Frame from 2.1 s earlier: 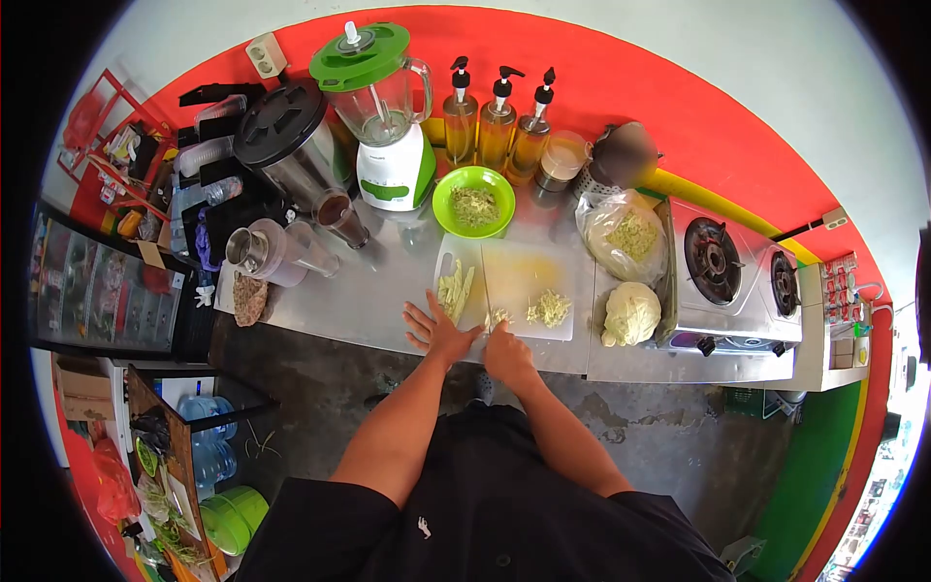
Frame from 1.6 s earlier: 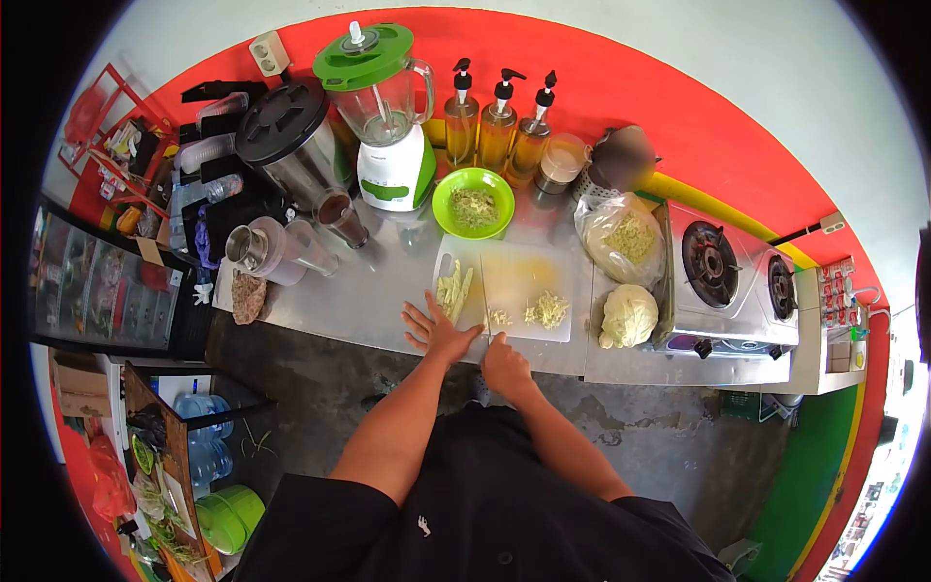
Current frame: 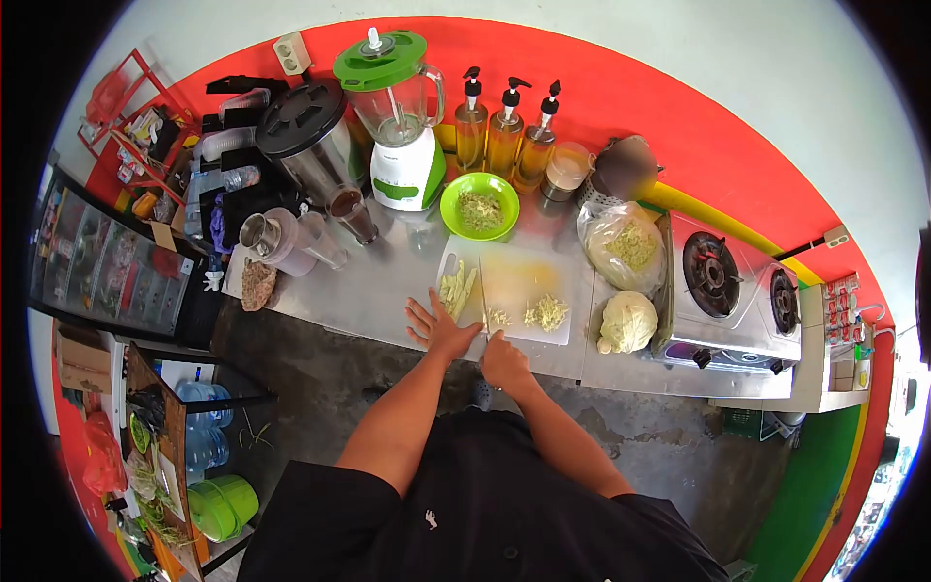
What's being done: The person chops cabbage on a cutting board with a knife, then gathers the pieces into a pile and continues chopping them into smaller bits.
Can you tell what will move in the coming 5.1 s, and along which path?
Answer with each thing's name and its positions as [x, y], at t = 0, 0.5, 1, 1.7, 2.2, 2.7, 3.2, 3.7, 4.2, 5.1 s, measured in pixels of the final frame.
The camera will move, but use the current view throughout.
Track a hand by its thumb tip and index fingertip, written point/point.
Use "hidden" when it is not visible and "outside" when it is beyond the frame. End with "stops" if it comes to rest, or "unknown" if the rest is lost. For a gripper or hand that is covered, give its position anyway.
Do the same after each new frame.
kitchen knife: [484, 298] [484, 302] [482, 300] [523, 297] [512, 301] [502, 303] [501, 299] [503, 302] [504, 312] [532, 315]
small heap of chopped cabbage: [499, 317] [499, 317] [499, 317] [535, 315] hidden hidden hidden hidden hidden hidden
short cabbage piece: hidden hidden hidden hidden [485, 309] [498, 320] [495, 320] [496, 324] [497, 325] [502, 313]
left hand: [482, 323]/[425, 287] [481, 323]/[426, 288] [482, 324]/[426, 287] [465, 322]/[436, 286] [490, 319]/[492, 316] [500, 322]/[501, 318] [496, 321]/[498, 317] [493, 339]/[497, 334] [495, 336]/[495, 330] [502, 317]/[499, 313]
right hand: [488, 351]/[502, 331] [486, 355]/[500, 343] [485, 354]/[499, 341] [516, 349]/[531, 341] [517, 351]/[527, 342] [505, 357]/[516, 347] [505, 351]/[516, 343] [507, 354]/[522, 346] [507, 365]/[519, 358] [518, 365]/[535, 359]

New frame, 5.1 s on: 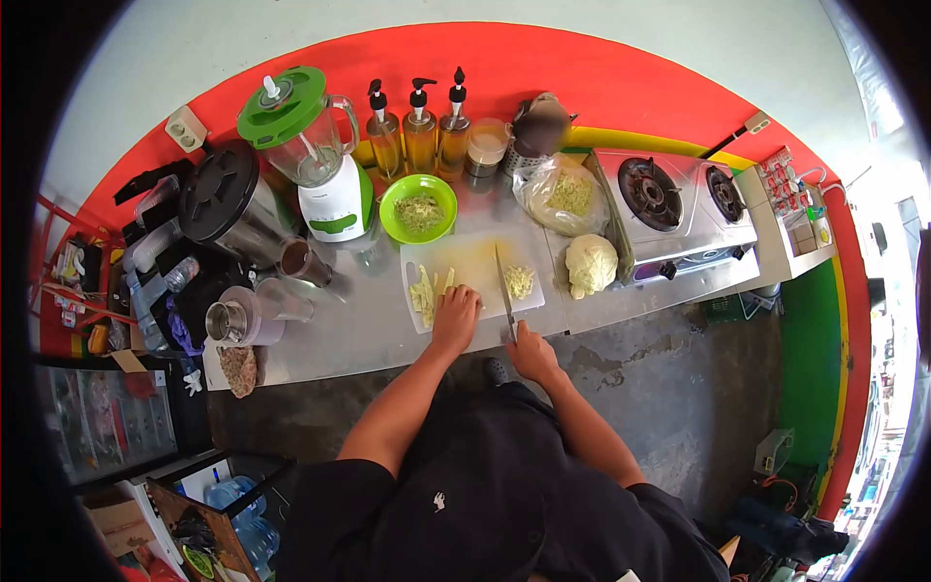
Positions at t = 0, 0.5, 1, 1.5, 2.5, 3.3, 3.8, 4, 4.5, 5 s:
kitchen knife: [505, 291] [477, 289] [474, 284] [472, 283] [469, 288] [478, 284] [491, 282] [502, 272] [495, 278] [494, 278]
long cabbage strip: [447, 285] [447, 285] [447, 285] [447, 285] [447, 285] [454, 294] [461, 292] [481, 296] stops
left hand: [479, 303]/[475, 301] [474, 311]/[479, 306] [473, 303]/[473, 302] [473, 306]/[472, 306] [476, 312]/[474, 310] [455, 320]/[454, 317] [457, 299]/[458, 288] [470, 305]/[476, 293] [478, 318]/[490, 296] [479, 317]/[490, 293]
right hand: [510, 340]/[523, 329] [496, 333]/[504, 320] [499, 331]/[500, 319] [496, 328]/[498, 317] [487, 333]/[492, 320] [491, 335]/[501, 319] [505, 328]/[515, 314] [510, 321]/[519, 311] [503, 323]/[513, 313] [496, 317]/[507, 306]

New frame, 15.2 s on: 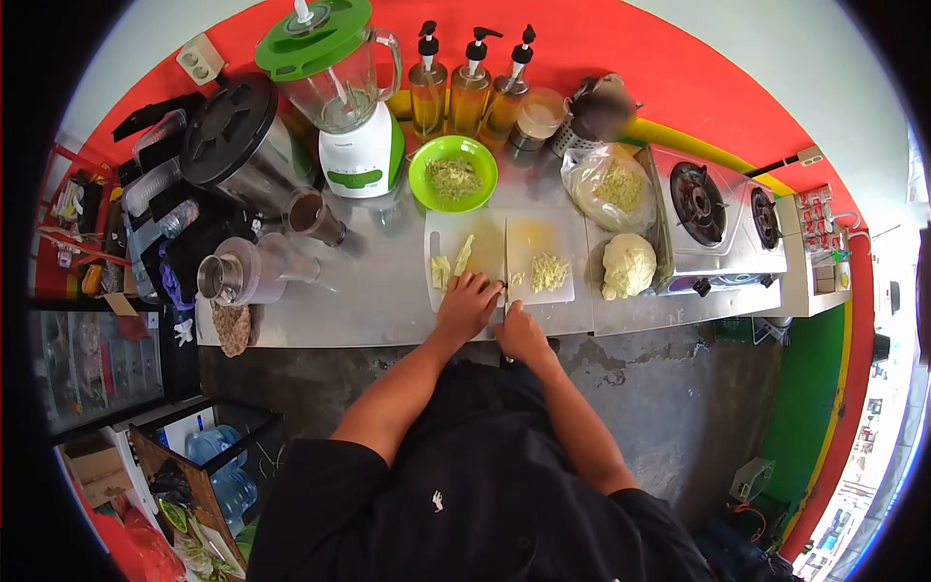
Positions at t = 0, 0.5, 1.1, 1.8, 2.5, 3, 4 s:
right hand: [499, 324]/[516, 313] [495, 329]/[513, 318] [492, 320]/[510, 311] [488, 328]/[506, 319] [492, 323]/[511, 315] [487, 330]/[505, 322] [534, 332]/[547, 318]

